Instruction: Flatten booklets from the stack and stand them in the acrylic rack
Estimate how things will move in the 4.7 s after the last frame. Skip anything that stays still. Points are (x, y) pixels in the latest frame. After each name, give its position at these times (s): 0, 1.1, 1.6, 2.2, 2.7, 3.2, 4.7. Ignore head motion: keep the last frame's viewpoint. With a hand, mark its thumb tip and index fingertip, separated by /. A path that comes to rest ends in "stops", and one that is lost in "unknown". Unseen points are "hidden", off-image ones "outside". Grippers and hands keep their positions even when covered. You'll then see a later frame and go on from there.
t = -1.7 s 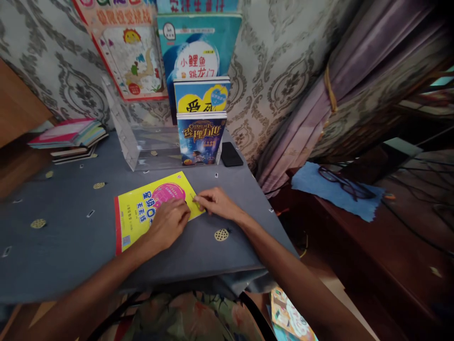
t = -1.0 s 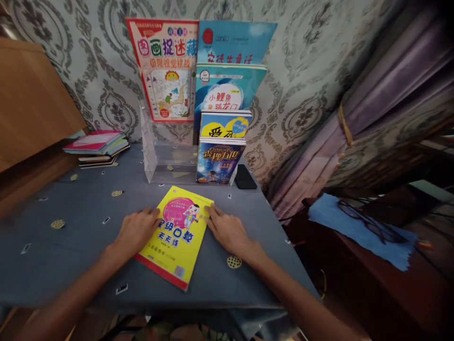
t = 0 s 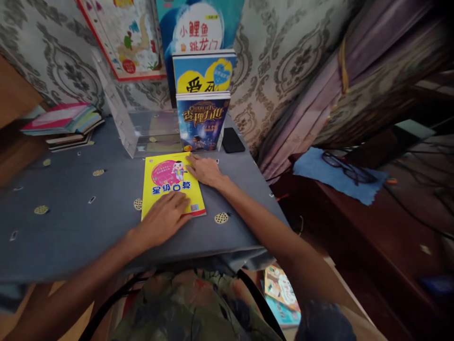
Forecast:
left hand: (189, 210)/(189, 203) (194, 210)/(196, 212) (192, 218)/(198, 211) (195, 168)/(194, 162) (192, 165)/(194, 159) (169, 173)/(172, 164) (152, 161)/(154, 163)
right hand: (187, 166)/(186, 160) (209, 198)/(198, 192) (209, 217)/(198, 214) (208, 226)/(197, 221) (208, 225)/(198, 225) (183, 196)/(179, 181) (187, 212)/(185, 183)

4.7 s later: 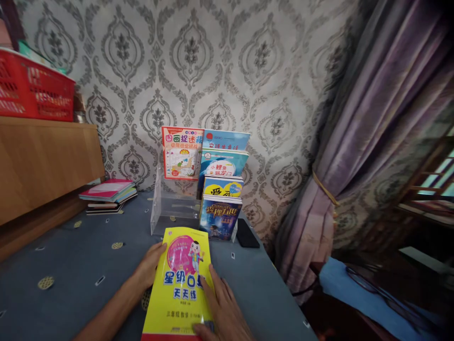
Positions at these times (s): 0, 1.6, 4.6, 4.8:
yellow arithmetic workbook: (184, 277) (180, 262) (181, 151) (182, 152)
left hand: (173, 243)/(172, 245) (145, 239)/(155, 243) unknown
right hand: (196, 329)/(198, 277) (200, 265)/(193, 266) (208, 129)/(203, 129) (208, 130)/(203, 130)

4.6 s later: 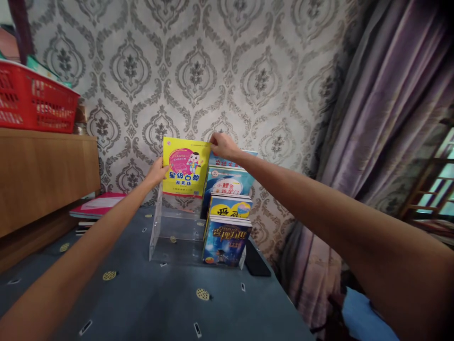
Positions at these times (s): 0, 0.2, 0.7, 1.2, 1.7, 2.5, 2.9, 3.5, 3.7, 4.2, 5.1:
pink picture puzzle booklet: (99, 203) (99, 203) (99, 203) (99, 203) (99, 203) (99, 203) (99, 203) (104, 203) (104, 203) (102, 207) (101, 248)
right hand: (214, 147)/(208, 146) (215, 147)/(209, 147) (214, 147)/(210, 147) (212, 148)/(208, 149) (213, 149)/(208, 149) (210, 151)/(206, 146) (199, 183)/(187, 177) (174, 330)/(159, 321) (172, 327)/(158, 324) (173, 329)/(160, 325) (170, 331)/(159, 331)

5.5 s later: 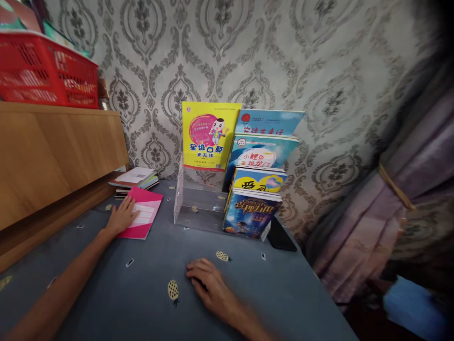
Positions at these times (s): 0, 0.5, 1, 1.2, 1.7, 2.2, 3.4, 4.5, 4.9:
pink picture puzzle booklet: (138, 212) (139, 221) (140, 238) (141, 249) (149, 272) (210, 317) (225, 283) stops
left hand: (137, 211)/(134, 201) (138, 219)/(138, 210) (139, 235)/(141, 222) (139, 244)/(142, 229) (145, 268)/(144, 249) (196, 321)/(193, 310) (225, 297)/(224, 268) (215, 267)/(213, 247) (215, 267)/(213, 247)
right hand: (194, 279)/(185, 277) (193, 280)/(184, 279) (193, 281)/(183, 280) (193, 283)/(184, 280) (195, 284)/(186, 280) (196, 281)/(192, 283) (231, 259)/(225, 245) (239, 269)/(235, 254) (250, 290)/(243, 270)

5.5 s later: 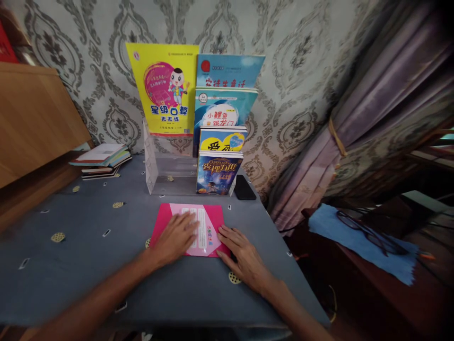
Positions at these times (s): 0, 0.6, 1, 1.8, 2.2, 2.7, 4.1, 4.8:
left hand: (194, 234)/(200, 225) (173, 265)/(191, 253) (152, 263)/(165, 248) (153, 263)/(163, 251) (154, 263)/(164, 249) (155, 263)/(163, 248) (227, 239)/(226, 232) (186, 214)/(188, 204)
right hand: (220, 251)/(212, 235) (220, 250)/(213, 234) (220, 250)/(213, 235) (147, 243)/(147, 226) (154, 225)/(155, 210) (175, 219)/(179, 206) (221, 214)/(216, 201) (213, 222)/(212, 207)

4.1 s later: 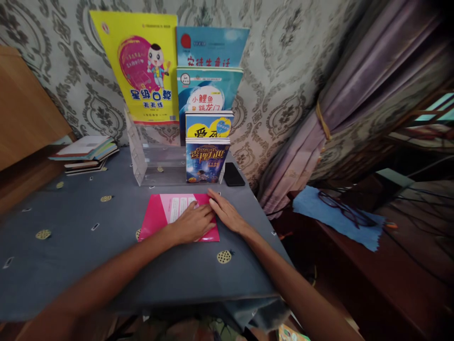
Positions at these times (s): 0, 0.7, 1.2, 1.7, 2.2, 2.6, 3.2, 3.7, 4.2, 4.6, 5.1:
pink picture puzzle booklet: (179, 217) (179, 216) (179, 218) (178, 229) (179, 249) (179, 250) (178, 253) (176, 257) (179, 229) (166, 204) (170, 211)
left hand: (216, 224)/(216, 217) (176, 203)/(179, 194) (157, 205)/(160, 195) (156, 211)/(163, 206) (180, 299)/(186, 254) (182, 288)/(186, 257) (182, 311)/(187, 263) (174, 290)/(181, 271) (148, 241)/(159, 242) (132, 196)/(145, 200) (153, 197)/(149, 188)
right hand: (210, 201)/(206, 189) (203, 209)/(202, 195) (202, 220)/(203, 202) (208, 267)/(206, 227) (209, 289)/(208, 254) (210, 302)/(210, 259) (215, 308)/(207, 266) (213, 286)/(204, 271) (205, 228)/(201, 213) (182, 219)/(179, 210) (184, 213)/(188, 201)

